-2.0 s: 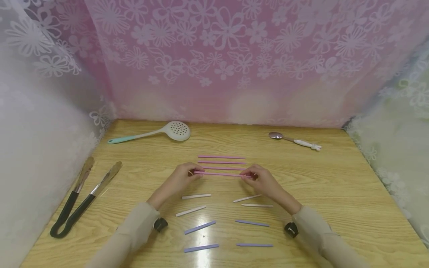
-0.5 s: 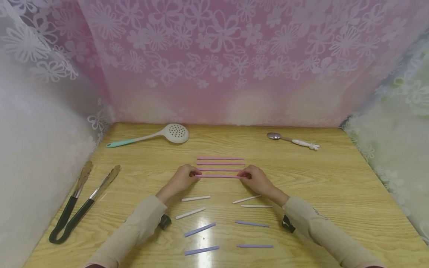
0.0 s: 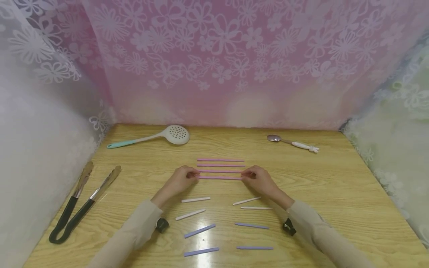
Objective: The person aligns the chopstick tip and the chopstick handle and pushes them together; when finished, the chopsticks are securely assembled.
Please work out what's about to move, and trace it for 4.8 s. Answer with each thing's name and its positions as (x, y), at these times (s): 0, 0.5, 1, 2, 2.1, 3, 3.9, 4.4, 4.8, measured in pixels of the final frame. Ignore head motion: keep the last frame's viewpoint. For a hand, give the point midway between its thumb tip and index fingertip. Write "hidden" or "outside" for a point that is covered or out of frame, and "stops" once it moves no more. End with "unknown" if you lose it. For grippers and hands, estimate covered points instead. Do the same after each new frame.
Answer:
white chopstick handle: (196, 199) (196, 199) (196, 199) (203, 192) (204, 191) (210, 187) stops
white chopstick tip: (247, 201) (247, 201) (247, 201) (243, 193) (241, 192) stops
left hand: (204, 176) (201, 187) (204, 197) (207, 192) (209, 191) (213, 187) (217, 189) stops
right hand: (246, 177) (251, 185) (250, 199) (250, 193) (248, 193) (245, 191) (242, 190) (242, 192) (241, 195)

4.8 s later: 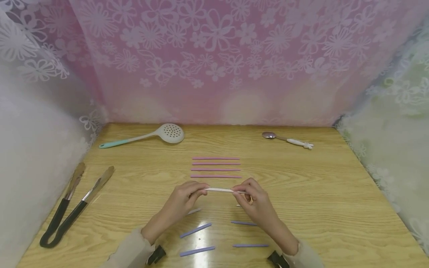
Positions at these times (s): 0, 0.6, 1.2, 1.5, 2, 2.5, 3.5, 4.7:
white chopstick tip: (235, 191) (233, 186) (230, 187) (230, 186) stops
left hand: (212, 190) (211, 185) (204, 186) (202, 185) (200, 183) (200, 182) (194, 202) (200, 205)
right hand: (237, 193) (240, 187) (240, 188) (238, 186) (237, 184) (238, 183) (251, 196) (250, 203)

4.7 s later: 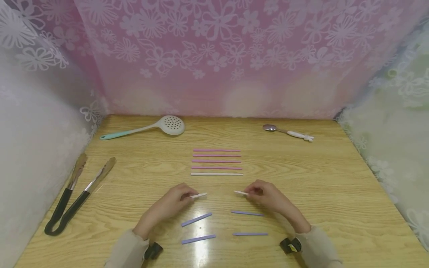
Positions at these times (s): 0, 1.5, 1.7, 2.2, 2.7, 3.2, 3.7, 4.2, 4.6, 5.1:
white chopstick handle: (194, 197) (210, 182) (212, 184) (211, 186) (211, 187) (208, 181) stops
white chopstick tip: (247, 194) (240, 183) (240, 185) (237, 187) (237, 188) (236, 181) (233, 183) stops
left hand: (201, 196) (217, 184) (217, 185) (216, 187) (217, 188) (209, 181) (206, 184) stops
right hand: (250, 194) (241, 185) (241, 187) (238, 189) (237, 189) (246, 183) (244, 184) stops

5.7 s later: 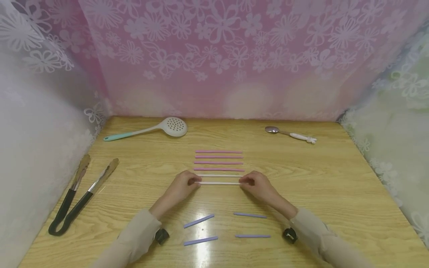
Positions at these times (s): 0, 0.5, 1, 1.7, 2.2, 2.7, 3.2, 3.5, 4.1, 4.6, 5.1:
blue chopstick handle: (199, 221) (199, 221) (199, 221) (200, 220) (202, 214) (209, 210) (209, 206) stops
blue chopstick tip: (250, 215) (250, 215) (250, 215) (250, 215) (248, 212) (241, 210) (242, 207) stops
left hand: (206, 183) (205, 194) (205, 208) (207, 221) (208, 215) (213, 211) (214, 208) stops
right hand: (244, 183) (249, 195) (251, 206) (253, 217) (252, 214) (246, 211) (247, 210) (247, 209) stops

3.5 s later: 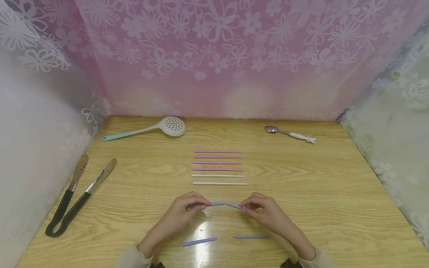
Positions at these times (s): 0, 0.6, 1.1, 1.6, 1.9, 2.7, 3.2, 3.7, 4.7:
blue chopstick handle: (209, 204) (209, 204) (209, 204) (209, 206) (208, 205) (211, 201) (209, 200) (206, 197) (206, 191)
blue chopstick tip: (240, 208) (241, 208) (240, 207) (239, 206) (238, 204) (239, 203) (237, 201) (236, 198) (234, 191)
left hand: (213, 206) (213, 205) (212, 205) (213, 207) (213, 204) (214, 203) (212, 201) (205, 197) (201, 193)
right hand: (246, 210) (246, 210) (246, 210) (244, 207) (242, 205) (243, 205) (241, 202) (246, 200) (244, 193)

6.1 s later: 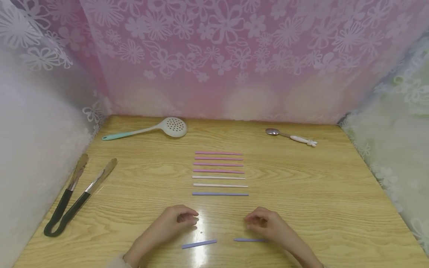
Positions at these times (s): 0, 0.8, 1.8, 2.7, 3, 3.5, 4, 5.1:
blue chopstick handle: (200, 243) (200, 244) (209, 222) (210, 216) (213, 212) (213, 210) (211, 207) (207, 203)
blue chopstick tip: (251, 240) (251, 240) (242, 224) (241, 217) (241, 213) (242, 213) (240, 208) (235, 202)
left hand: (202, 220) (206, 243) (212, 224) (217, 216) (218, 212) (219, 211) (217, 208) (207, 203)
right hand: (250, 223) (251, 239) (243, 225) (243, 216) (243, 214) (244, 215) (246, 209) (242, 203)

